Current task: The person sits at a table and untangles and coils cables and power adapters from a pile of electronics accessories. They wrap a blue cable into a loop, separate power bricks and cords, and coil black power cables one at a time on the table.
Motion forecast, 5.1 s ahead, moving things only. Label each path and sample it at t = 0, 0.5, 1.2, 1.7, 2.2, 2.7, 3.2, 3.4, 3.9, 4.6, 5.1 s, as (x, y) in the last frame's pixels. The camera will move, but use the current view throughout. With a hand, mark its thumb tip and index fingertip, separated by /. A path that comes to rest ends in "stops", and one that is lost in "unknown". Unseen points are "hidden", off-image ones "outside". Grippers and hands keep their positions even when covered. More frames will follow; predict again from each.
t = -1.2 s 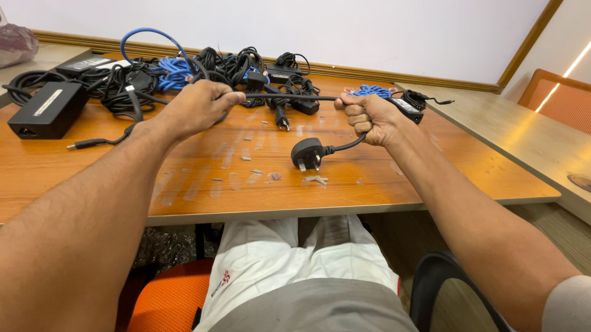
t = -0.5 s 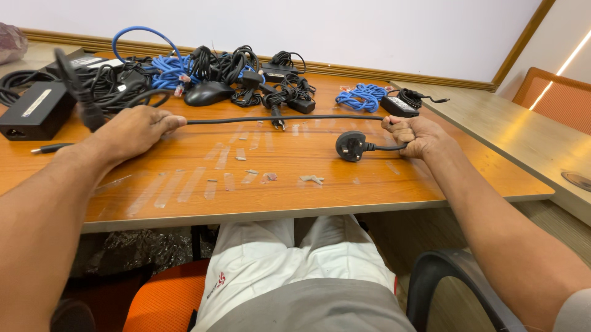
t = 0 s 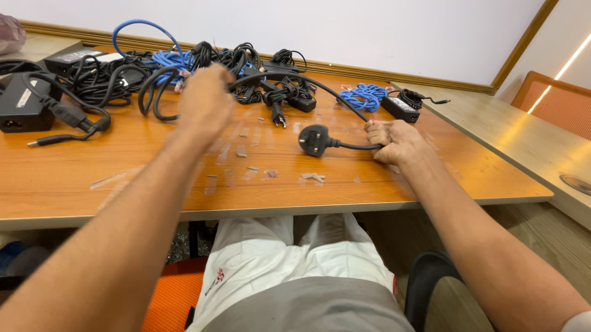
thick black power cord with UK plug: (235, 84) (247, 66) (316, 108) (319, 110) (320, 141) (293, 140) (311, 125) (300, 138) (261, 140) (178, 186) (251, 145)
bundled black power cord: (288, 96) (288, 96) (288, 96) (288, 96) (288, 96) (326, 106) (300, 94) (311, 99) (319, 104) (331, 111) (331, 111)
black computer mouse: (209, 95) (209, 95) (209, 95) (209, 95) (209, 95) (209, 95) (209, 95) (209, 95) (240, 103) (243, 102) (249, 100)
large black power brick with white label: (28, 102) (28, 102) (28, 102) (28, 102) (28, 102) (28, 102) (28, 102) (28, 102) (28, 102) (28, 102) outside
left hand: (220, 93)/(230, 81) (342, 144)/(326, 147) (230, 137)/(225, 140) (329, 144)/(319, 147) (278, 156)/(270, 168) (206, 152)/(195, 166) (305, 140)/(301, 144) (283, 154)/(273, 162) (204, 155)/(202, 158) (272, 153)/(267, 156) (238, 152)/(230, 158)
right hand: (371, 123)/(374, 123) (349, 120)/(359, 121) (366, 124)/(378, 128) (345, 125)/(354, 127) (355, 118)/(362, 120) (358, 118)/(363, 121) (317, 83)/(328, 91) (326, 89)/(336, 96) (333, 93)/(342, 102) (286, 87)/(298, 94) (320, 95)/(323, 96)

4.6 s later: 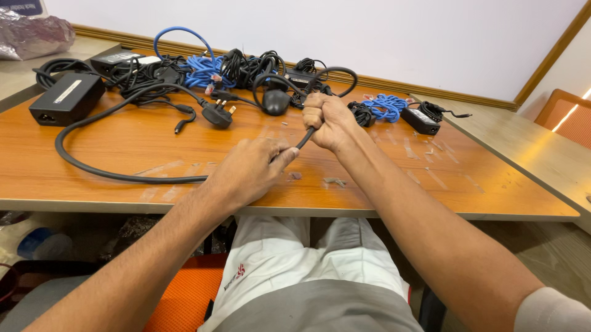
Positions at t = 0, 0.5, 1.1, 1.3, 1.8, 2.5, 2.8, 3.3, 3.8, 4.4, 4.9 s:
thick black power cord with UK plug: (203, 178) (273, 144) (212, 154) (211, 163) (173, 149) (145, 98) (122, 85) (74, 66) (101, 56) (101, 52) (103, 52)
bundled black power cord: (360, 113) (360, 113) (360, 113) (360, 113) (354, 118) (345, 114) (344, 103) (352, 119) (348, 115) (346, 119) (353, 126)
large black power brick with white label: (67, 99) (55, 95) (64, 94) stops
left hand: (295, 151)/(289, 155) (263, 149)/(254, 154) (298, 146)/(291, 140) (340, 156)/(324, 141) (281, 142)/(281, 146) (348, 146)/(341, 152) (312, 150)/(303, 158) (240, 141)/(230, 153) (355, 146)/(342, 147) (316, 144)/(306, 154) (301, 144)/(288, 154)
right hand: (309, 91)/(321, 97) (342, 100)/(345, 101) (360, 123)/(358, 124) (351, 118)/(360, 125) (369, 120)/(392, 132) (356, 105)/(373, 124) (353, 99)/(371, 116) (368, 103)/(382, 119) (363, 97)/(371, 119) (362, 110)/(372, 119) (383, 107)/(392, 119)

